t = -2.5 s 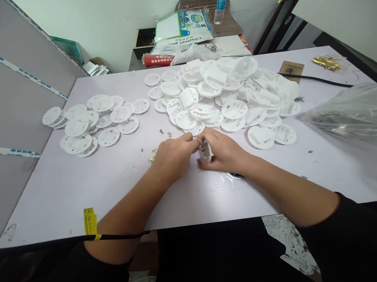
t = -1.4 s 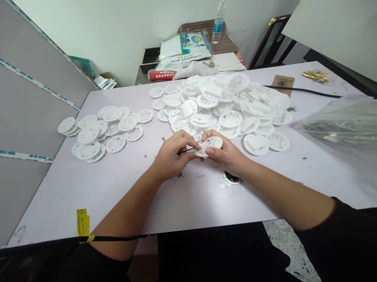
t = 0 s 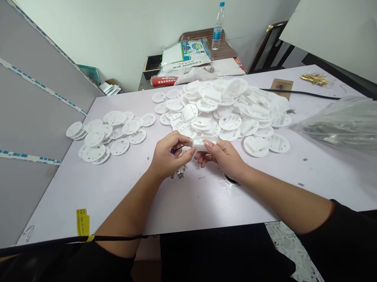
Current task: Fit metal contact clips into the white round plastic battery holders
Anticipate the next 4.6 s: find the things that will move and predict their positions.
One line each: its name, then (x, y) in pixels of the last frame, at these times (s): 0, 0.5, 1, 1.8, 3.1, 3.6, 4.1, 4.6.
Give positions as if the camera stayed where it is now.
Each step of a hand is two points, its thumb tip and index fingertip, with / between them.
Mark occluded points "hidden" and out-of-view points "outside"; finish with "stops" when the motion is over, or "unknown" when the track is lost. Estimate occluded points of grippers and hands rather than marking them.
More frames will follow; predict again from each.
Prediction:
white round battery holder: (202, 144) (204, 152) (203, 155) (203, 155) (203, 155) (204, 144) (200, 146) (201, 152)
thin metal hand tool: (176, 150) (190, 151) (195, 151) hidden hidden (185, 146) (177, 150) (182, 149)
left hand: (194, 151)/(191, 146) (182, 149)/(191, 147) (187, 150)/(195, 151) (183, 151)/(190, 155) (180, 155)/(190, 159) (191, 153)/(197, 144) (194, 153)/(195, 150) (197, 161)/(181, 161)
right hand: (205, 141)/(196, 153) (207, 158)/(199, 147) (206, 161)/(194, 142) (206, 161)/(193, 145) (205, 162)/(194, 143) (204, 151)/(198, 135) (204, 140)/(204, 161) (201, 148)/(214, 169)

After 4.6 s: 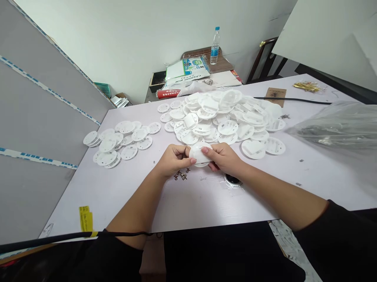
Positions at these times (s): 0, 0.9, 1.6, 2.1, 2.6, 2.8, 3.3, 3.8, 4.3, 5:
white round battery holder: (201, 154) (201, 154) (196, 147) (201, 146) (202, 147) (201, 148) (199, 150) (197, 150) (195, 148) (195, 146)
thin metal hand tool: (184, 152) (182, 156) (178, 150) (157, 151) (158, 155) (160, 154) (169, 151) (169, 149) (171, 149) (176, 149)
left hand: (198, 161)/(184, 162) (198, 158)/(187, 161) (186, 152)/(188, 152) (164, 154)/(165, 155) (164, 162)/(164, 163) (162, 161)/(162, 163) (178, 154)/(177, 153) (184, 151)/(184, 149) stops
right hand: (201, 150)/(214, 169) (201, 148)/(214, 168) (204, 140)/(196, 139) (204, 147)/(201, 136) (203, 149)/(200, 137) (203, 149)/(200, 137) (200, 152)/(197, 140) (199, 152)/(198, 140) (198, 153)/(201, 139) (198, 156)/(199, 140)

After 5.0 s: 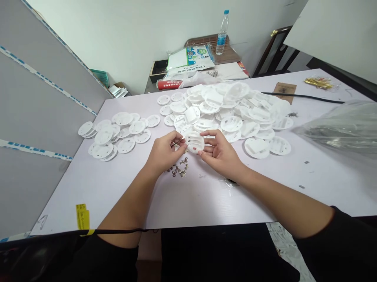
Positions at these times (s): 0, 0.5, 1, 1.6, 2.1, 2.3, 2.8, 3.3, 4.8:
white round battery holder: (195, 143) (194, 144) (196, 141) (204, 149) (209, 153) (208, 153) (207, 154) stops
thin metal hand tool: (175, 145) (177, 146) (173, 143) (182, 144) (185, 146) (186, 147) hidden hidden hidden
left hand: (186, 148)/(183, 144) (188, 146)/(185, 145) (188, 147)/(182, 141) (195, 155)/(187, 153) (200, 159)/(191, 154) (201, 157)/(192, 154) (187, 152)/(199, 148) (193, 157)/(200, 160) (190, 164)/(194, 166)
right hand: (198, 153)/(200, 136) (198, 156)/(198, 139) (201, 151)/(204, 133) (196, 172)/(200, 132) (196, 168)/(201, 138) (196, 167)/(201, 140) (202, 164)/(200, 146) stops

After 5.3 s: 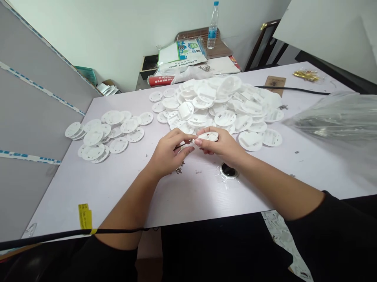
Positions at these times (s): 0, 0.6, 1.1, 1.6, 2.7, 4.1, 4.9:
white round battery holder: (207, 138) (200, 144) (198, 149) hidden hidden hidden hidden
white round battery holder: (250, 140) (250, 140) (250, 140) (250, 140) (249, 141) (254, 142) (201, 141)
thin metal hand tool: (183, 145) (176, 146) (174, 148) (133, 128) (161, 143) (153, 136) (168, 138)
left hand: (192, 148)/(196, 140) (195, 152)/(188, 148) (192, 153)/(183, 154) (145, 121)/(141, 121) (165, 147)/(169, 147) (172, 138)/(168, 134) (189, 140)/(184, 140)
right hand: (193, 144)/(197, 138) (203, 130)/(206, 161) (196, 141)/(220, 153) (200, 134)/(203, 149) (241, 151)/(246, 141) (247, 153)/(258, 144) (201, 131)/(196, 133)

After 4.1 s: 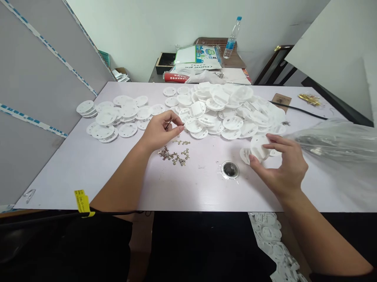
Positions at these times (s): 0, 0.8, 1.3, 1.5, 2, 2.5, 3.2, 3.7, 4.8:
white round battery holder: (260, 147) (214, 137) (216, 137) (216, 135) (211, 136) (209, 136) (210, 137) (215, 142) (211, 149)
thin metal hand tool: (168, 125) (182, 130) (185, 132) (184, 132) (182, 134) (185, 135) (185, 134) (189, 139) (200, 147)
left hand: (186, 130)/(182, 126) (202, 134)/(195, 135) (205, 138)/(198, 138) (203, 137)/(197, 137) (199, 132)/(194, 135) (200, 134)/(193, 136) (202, 134)/(195, 135) (206, 138)/(198, 140) (188, 146)/(201, 147)
right hand: (252, 156)/(264, 149) (214, 129)/(208, 130) (213, 133)/(211, 127) (213, 133)/(217, 131) (209, 137)/(214, 135) (207, 142)/(212, 136) (210, 140)/(211, 135) (198, 163)/(206, 132) (203, 159)/(205, 146)

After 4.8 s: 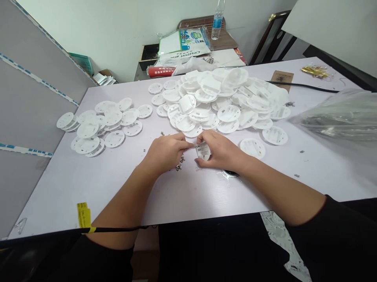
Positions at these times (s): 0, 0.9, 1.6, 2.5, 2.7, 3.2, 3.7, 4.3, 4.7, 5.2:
white round battery holder: (203, 150) (203, 151) (203, 151) (204, 152) (204, 152) (204, 152) (204, 152) (208, 143) (202, 138) (200, 138)
thin metal hand tool: (194, 147) (194, 147) hidden (195, 149) (194, 151) hidden hidden (190, 147) (177, 142) (172, 144)
left hand: (180, 148)/(194, 147) (178, 151)/(185, 155) (178, 150)/(193, 149) (177, 151)/(190, 151) (177, 152)/(191, 154) (178, 152)/(188, 154) (180, 154)/(189, 155) (197, 150)/(201, 145) (197, 149)/(191, 148) (193, 146)/(189, 144)
right hand: (198, 160)/(199, 146) (199, 159)/(200, 147) (200, 159)/(202, 148) (200, 160)/(202, 148) (200, 160)/(202, 148) (200, 160)/(203, 148) (198, 160)/(204, 149) (201, 144)/(202, 136) (209, 133)/(200, 151) (211, 131)/(195, 153)

